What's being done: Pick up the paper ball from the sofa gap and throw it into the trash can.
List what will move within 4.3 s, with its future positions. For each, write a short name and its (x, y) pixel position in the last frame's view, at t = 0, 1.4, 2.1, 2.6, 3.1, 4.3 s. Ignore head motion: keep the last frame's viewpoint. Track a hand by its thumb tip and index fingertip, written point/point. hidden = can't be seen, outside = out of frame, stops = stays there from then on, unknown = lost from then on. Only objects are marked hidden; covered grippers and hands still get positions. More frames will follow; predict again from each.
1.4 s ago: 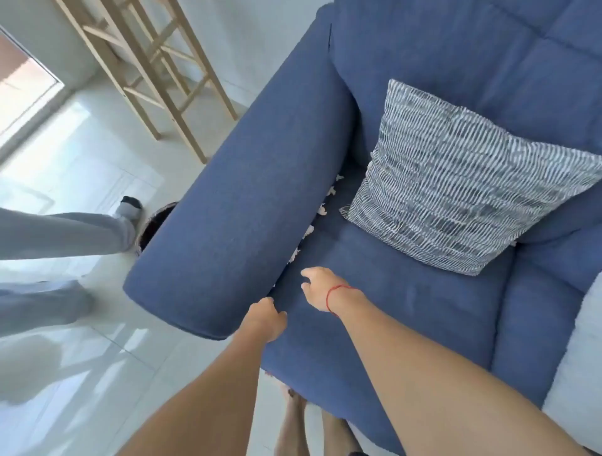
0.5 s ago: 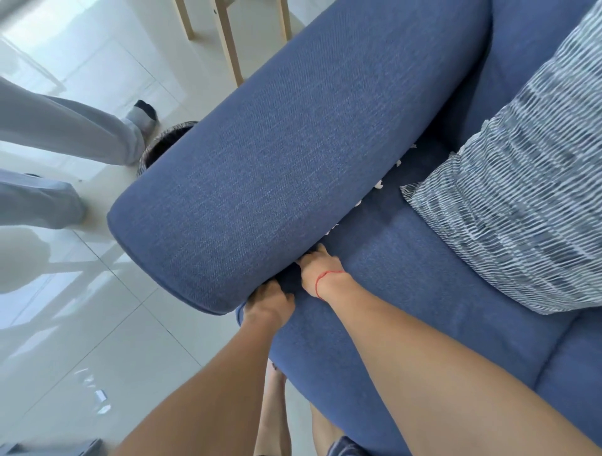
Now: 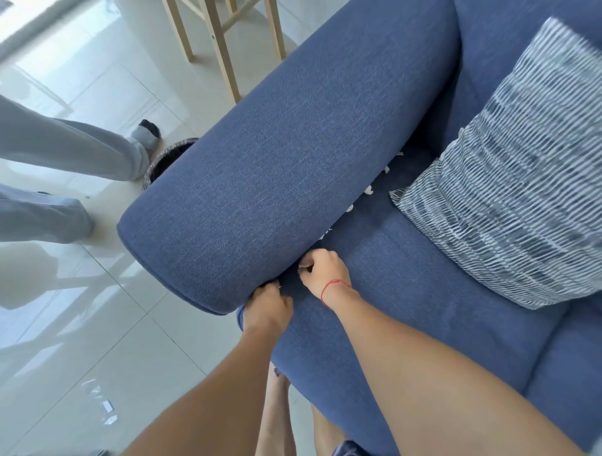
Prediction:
white paper ball: (277, 285) (138, 153) hidden hidden hidden hidden
white paper ball: (306, 269) (165, 136) hidden hidden hidden hidden
left hand: (283, 295)/(279, 295) (136, 150)/(138, 149) (205, 82)/(203, 96) (397, 166)/(374, 172) (346, 245)/(334, 227) (337, 247)/(324, 239)
right hand: (305, 269)/(300, 267) (165, 135)/(162, 140) (258, 78)/(264, 66) (462, 165)/(455, 162) (379, 227)/(368, 213) (366, 231)/(348, 214)

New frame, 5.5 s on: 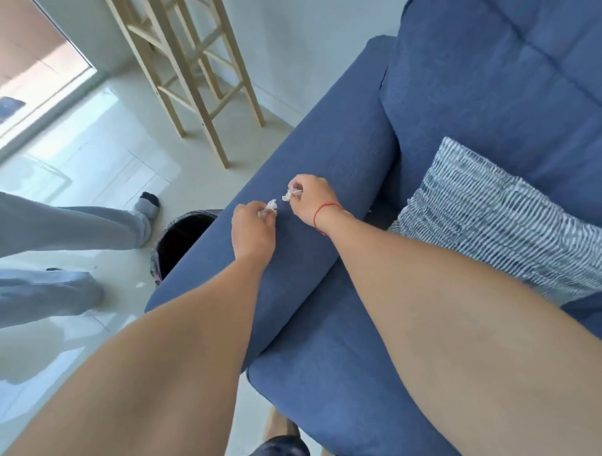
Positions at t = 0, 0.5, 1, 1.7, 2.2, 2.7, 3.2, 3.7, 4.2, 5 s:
white paper ball: (269, 207) (161, 222) (176, 255) hidden hidden hidden hidden hidden hidden hidden
white paper ball: (292, 194) (189, 200) (184, 246) hidden hidden hidden hidden hidden hidden hidden
white paper ball: (347, 244) (347, 244) (347, 244) (347, 244) (347, 244) (347, 244) (346, 243) (367, 231) (252, 183) (155, 265)
white paper ball: (358, 224) (358, 224) (358, 224) (358, 224) (358, 224) (358, 224) (358, 228) (384, 219) (293, 168) (165, 224)
left hand: (266, 209)/(267, 225) (161, 226)/(157, 225) (161, 227)/(156, 229) (334, 180)/(318, 172) (371, 236)/(365, 226) (352, 256)/(348, 239) (350, 258)/(345, 242) (368, 230)/(366, 233) (249, 181)/(251, 185) (148, 232)/(156, 237)
right hand: (298, 193)/(290, 191) (194, 205)/(189, 202) (197, 203)/(198, 196) (376, 197)/(378, 190) (389, 231)/(387, 221) (368, 237)/(360, 228) (367, 236)/(362, 230) (386, 218)/(390, 213) (298, 167)/(293, 169) (185, 213)/(181, 208)

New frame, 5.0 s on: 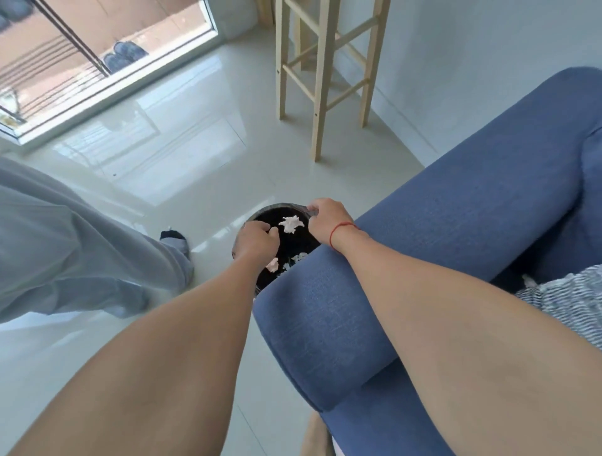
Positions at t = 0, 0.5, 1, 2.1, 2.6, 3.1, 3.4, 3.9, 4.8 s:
white paper ball: hidden hidden hidden hidden (492, 272) (511, 231) (477, 219) (484, 234) (297, 225)
left hand: (272, 228)/(280, 236) (450, 207)/(438, 216) (492, 198)/(471, 170) (484, 203)/(464, 172) (485, 200)/(467, 173) (453, 244)/(440, 211) (444, 235)/(432, 213) (480, 232)/(477, 227) (297, 225)/(296, 231)
right hand: (317, 219)/(308, 211) (483, 218)/(477, 204) (518, 266)/(514, 259) (475, 267)/(479, 257) (494, 276)/(488, 272) (515, 234)/(501, 226) (485, 225)/(473, 218) (503, 237)/(495, 213) (365, 221)/(375, 211)

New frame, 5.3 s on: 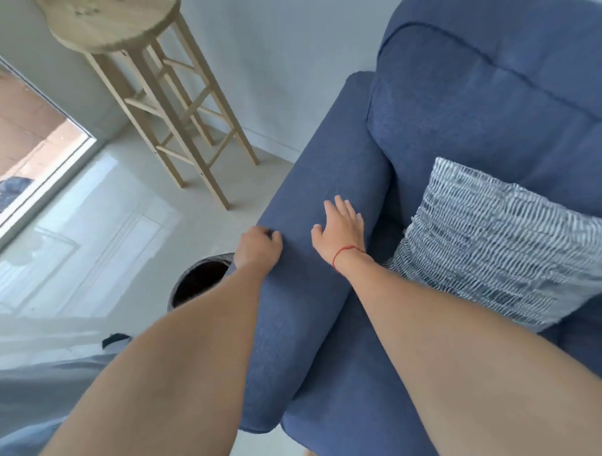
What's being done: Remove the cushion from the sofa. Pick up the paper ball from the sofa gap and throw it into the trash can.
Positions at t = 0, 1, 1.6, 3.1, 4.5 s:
striped blue and white cushion: (499, 244) (416, 252) (404, 295) (382, 398) (382, 398)
left hand: (275, 233)/(277, 247) (502, 275)/(485, 239) (467, 378)/(466, 333) (447, 274)/(429, 254) (418, 251)/(416, 234)
right hand: (319, 223)/(328, 200) (551, 280)/(564, 275) (520, 404)/(530, 384) (479, 285)/(482, 264) (444, 271)/(435, 253)

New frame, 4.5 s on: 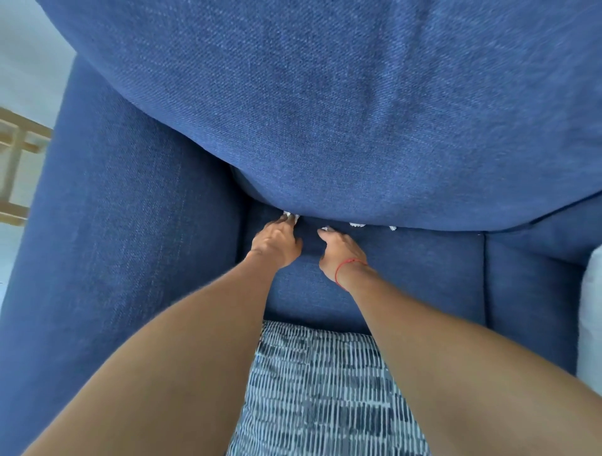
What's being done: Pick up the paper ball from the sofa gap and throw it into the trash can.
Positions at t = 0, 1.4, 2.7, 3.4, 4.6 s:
white paper ball: (290, 216) outside hidden hidden hidden
white paper ball: (326, 228) (48, 279) hidden hidden hidden
white paper ball: (357, 225) (357, 225) (357, 225) (357, 225) (354, 245)
white paper ball: (393, 228) (393, 228) (393, 228) (393, 228) (386, 244)
left hand: (299, 238)/(294, 212) outside (14, 300)/(21, 279) (361, 252)/(345, 232) (353, 250)/(353, 236)
right hand: (334, 256)/(321, 231) (43, 276)/(55, 282) (91, 265)/(112, 227) (388, 260)/(390, 246) (391, 250)/(385, 246)

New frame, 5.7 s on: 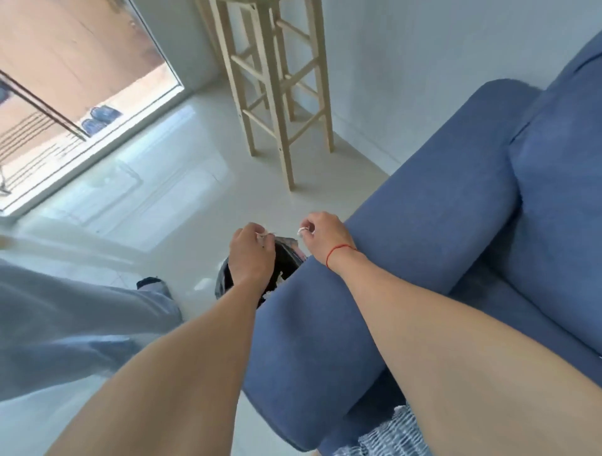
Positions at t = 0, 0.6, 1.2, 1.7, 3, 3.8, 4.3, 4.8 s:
white paper ball: outside outside outside outside hidden outside (436, 244) (254, 232)
white paper ball: outside outside outside outside hidden outside (492, 275) (294, 215)
left hand: (266, 232)/(263, 231) (263, 243)/(255, 242) (572, 280)/(541, 258) outside outside outside (439, 242)/(433, 238) (257, 231)/(257, 230)
right hand: (304, 228)/(302, 232) (326, 236)/(320, 222) outside outside outside outside (496, 278)/(483, 269) (296, 215)/(291, 214)

